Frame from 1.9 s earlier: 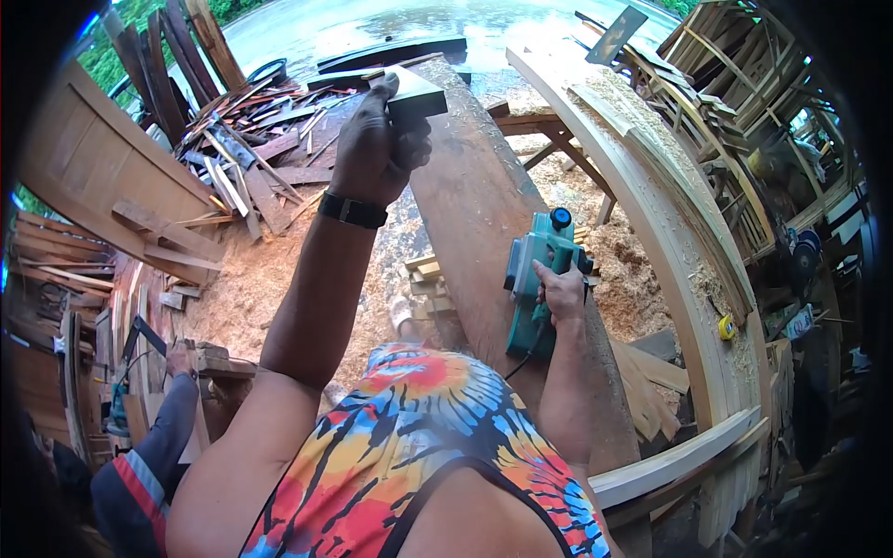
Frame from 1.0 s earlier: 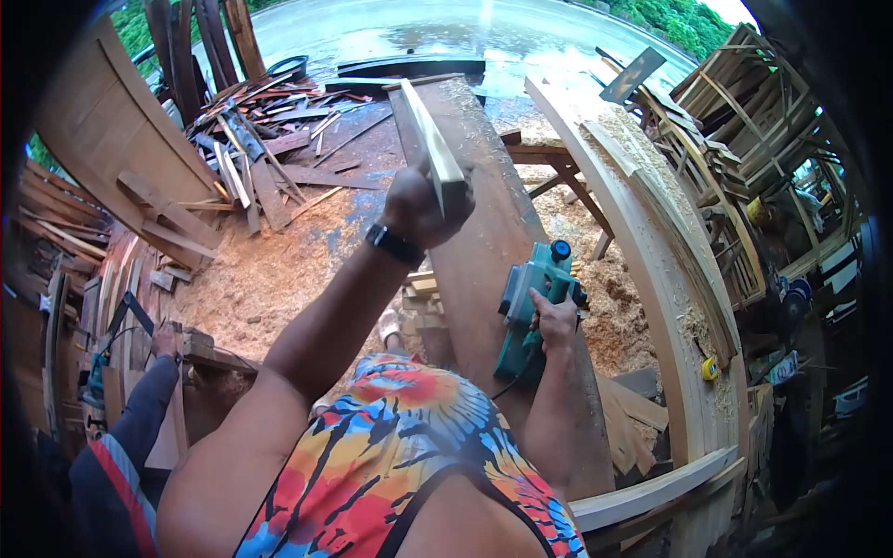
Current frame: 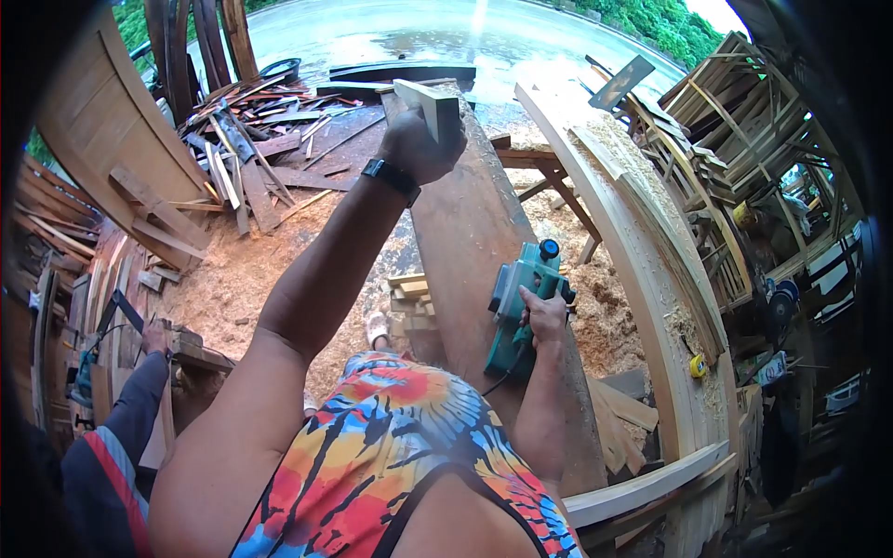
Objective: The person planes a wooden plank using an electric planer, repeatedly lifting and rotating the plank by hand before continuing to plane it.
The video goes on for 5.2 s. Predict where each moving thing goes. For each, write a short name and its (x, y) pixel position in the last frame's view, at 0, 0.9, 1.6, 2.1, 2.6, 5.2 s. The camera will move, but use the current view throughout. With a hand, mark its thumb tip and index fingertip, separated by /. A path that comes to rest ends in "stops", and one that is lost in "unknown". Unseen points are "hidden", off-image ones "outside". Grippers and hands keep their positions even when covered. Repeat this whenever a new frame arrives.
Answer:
teal electric planer: (527, 304) (528, 301) (527, 301) (527, 303) (525, 304) (460, 298)
narrow pale wooden plank: (424, 99) (419, 101) (419, 99) (426, 97) (417, 165) (442, 231)
left hand: (442, 112)/(452, 110) (422, 96)/(451, 113) (424, 104)/(448, 110) (428, 102)/(445, 100) (443, 173)/(450, 187) (423, 175)/(418, 165)
right hand: (522, 287)/(533, 283) (521, 288)/(533, 282) (521, 289)/(534, 283) (521, 288)/(533, 283) (522, 289)/(535, 283) (480, 303)/(478, 327)

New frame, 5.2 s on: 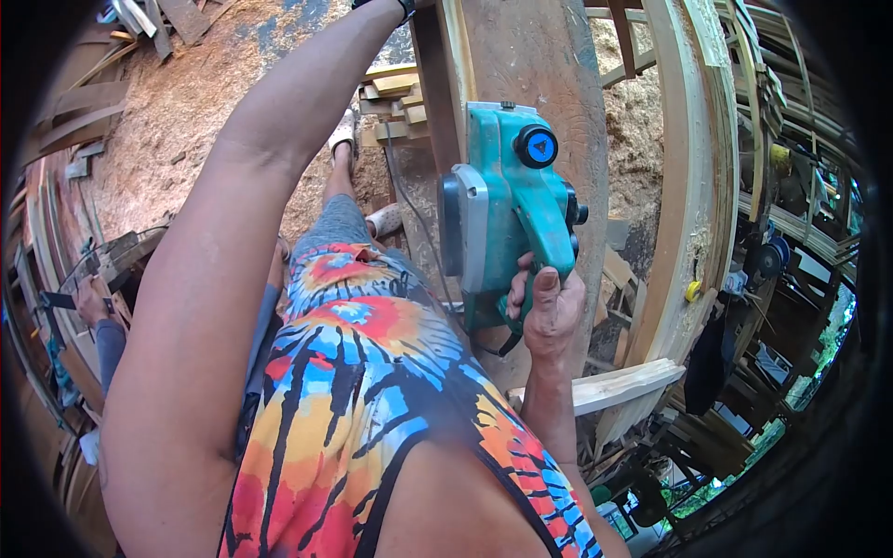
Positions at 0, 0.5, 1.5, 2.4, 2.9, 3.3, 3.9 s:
teal electric planer: (508, 216) (500, 145) (546, 297) (544, 302) (544, 306) stops
narrow pale wooden plank: (455, 35) (454, 2) (439, 10) hidden hidden hidden hidden
left hand: outside outside (484, 174)/(432, 114) unknown
right hand: (550, 267)/(522, 259) (553, 151)/(523, 174) (600, 316)/(566, 296) (587, 314)/(555, 299) (588, 318)/(556, 299) (587, 317)/(556, 299) (587, 317)/(554, 309)

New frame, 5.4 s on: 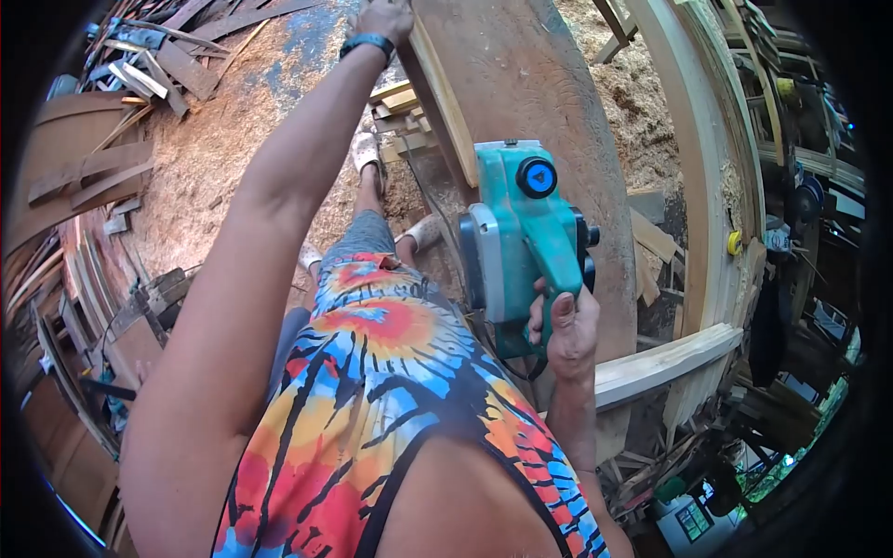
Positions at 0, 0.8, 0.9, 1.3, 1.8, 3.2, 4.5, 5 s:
teal electric planer: (522, 243) (505, 206) (504, 203) (498, 184) (483, 140) outside outside hidden
narrow pale wooden plank: (428, 59) (433, 46) (432, 46) (428, 33) (431, 30) outside outside outside
left hand: outside outside outside outside outside (435, 201)/(458, 173) outside outside
right hand: (571, 297)/(540, 284) (520, 263)/(523, 261) (519, 259)/(523, 258) (517, 235)/(519, 241) (495, 167)/(506, 189) outside unknown

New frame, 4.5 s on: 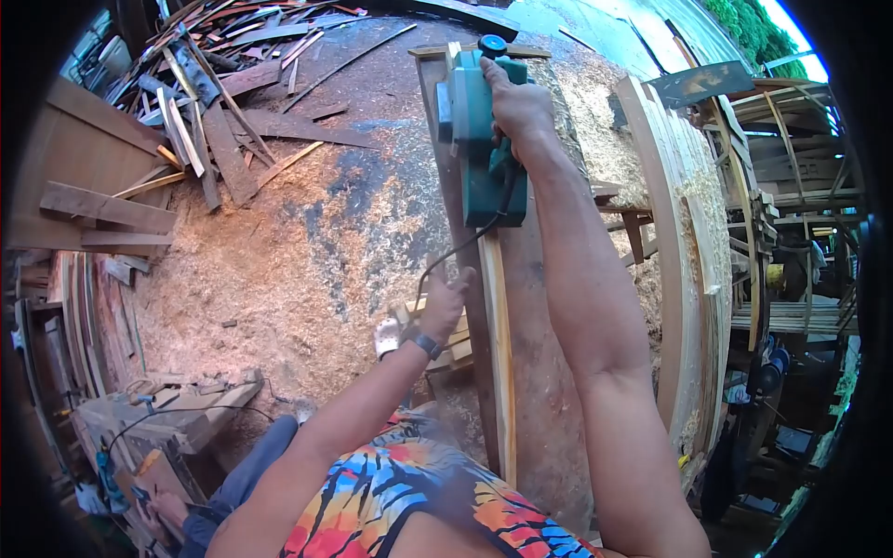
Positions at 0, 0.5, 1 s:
teal electric planer: (483, 128) (469, 65) (474, 64)
narrow pale wooden plank: (495, 286) (487, 227) (484, 255)
left hand: (472, 270)/(438, 257) (502, 276)/(446, 235) (495, 277)/(449, 237)
right hand: (482, 62)/(492, 106) (463, 5)/(477, 37) (466, 22)/(487, 34)

